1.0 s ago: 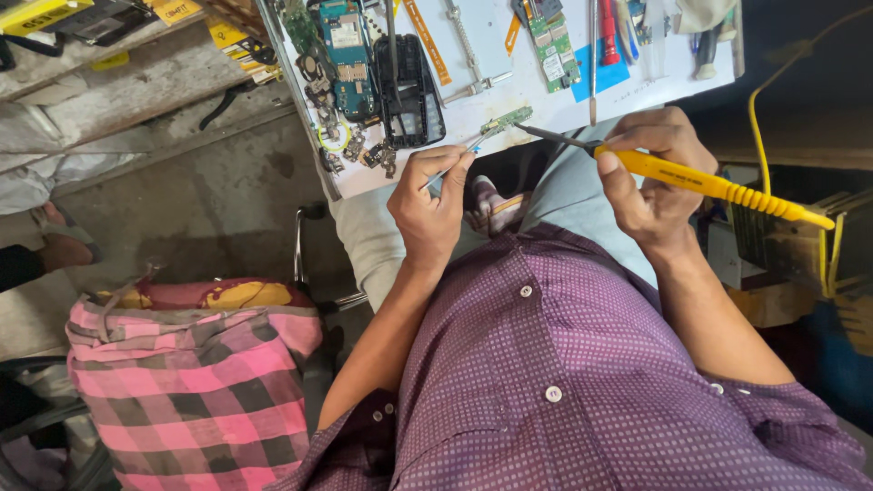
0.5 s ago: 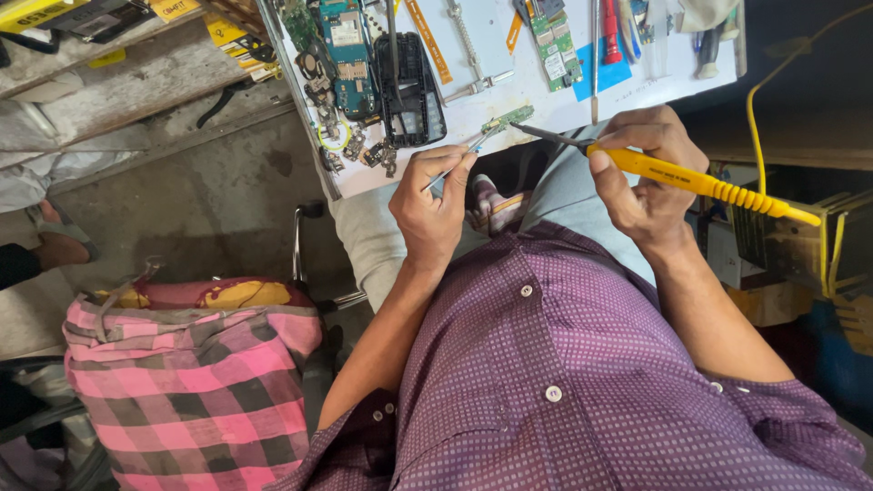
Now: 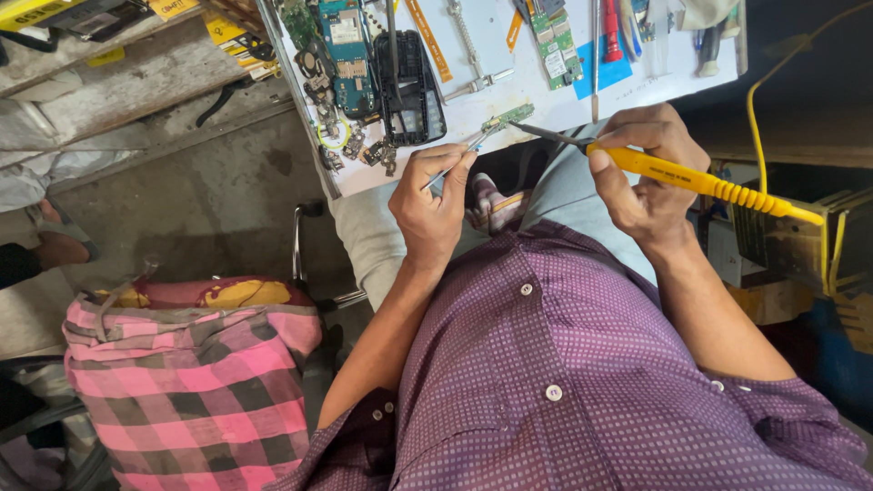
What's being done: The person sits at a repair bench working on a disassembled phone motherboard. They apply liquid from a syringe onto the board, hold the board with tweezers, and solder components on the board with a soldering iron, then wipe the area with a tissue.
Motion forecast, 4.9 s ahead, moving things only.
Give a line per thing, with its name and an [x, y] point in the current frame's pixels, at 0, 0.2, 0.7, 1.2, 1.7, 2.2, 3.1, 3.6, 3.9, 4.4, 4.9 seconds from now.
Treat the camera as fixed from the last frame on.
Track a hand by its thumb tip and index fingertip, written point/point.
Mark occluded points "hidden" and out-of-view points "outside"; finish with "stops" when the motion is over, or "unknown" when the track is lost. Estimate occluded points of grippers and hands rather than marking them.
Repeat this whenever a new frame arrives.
yellow soldering iron: [667, 172] [665, 171] [663, 172] [665, 173] [663, 176] [662, 176] [660, 175] [719, 153] [728, 154] [734, 139] [769, 100]
metal tweezers: [454, 162] [454, 162] [454, 163] [454, 163] [455, 162] [455, 163] [455, 162] [451, 163] [444, 161] [416, 116] [414, 26]
left hand: [468, 157]/[450, 159] [468, 158]/[450, 160] [467, 159]/[451, 162] [468, 158]/[450, 161] [467, 160]/[450, 161] [469, 160]/[451, 162] [468, 160]/[451, 162] [464, 161]/[447, 162] [457, 162]/[438, 162] [434, 116]/[418, 108] [434, 40]/[421, 50]
right hand: [592, 150]/[611, 139] [590, 150]/[609, 139] [588, 152]/[609, 141] [589, 154]/[609, 143] [590, 155]/[607, 145] [588, 156]/[606, 144] [588, 155]/[606, 144] [664, 133]/[688, 124] [675, 132]/[701, 120] [692, 113]/[731, 105] [744, 119]/[772, 83]

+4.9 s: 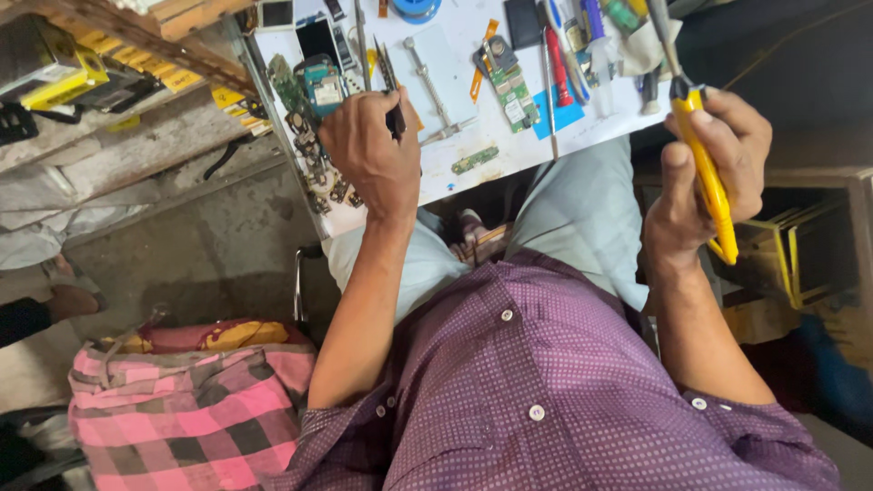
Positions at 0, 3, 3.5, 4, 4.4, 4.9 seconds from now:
metal tweezers: [390, 82] hidden [393, 63] stops
left hand: [406, 93]/[393, 102] [408, 238]/[402, 239] [424, 258]/[418, 254] [419, 253]/[414, 248] [429, 247]/[423, 243] [443, 249]/[439, 246]
right hand: [674, 146]/[695, 115] outside unknown

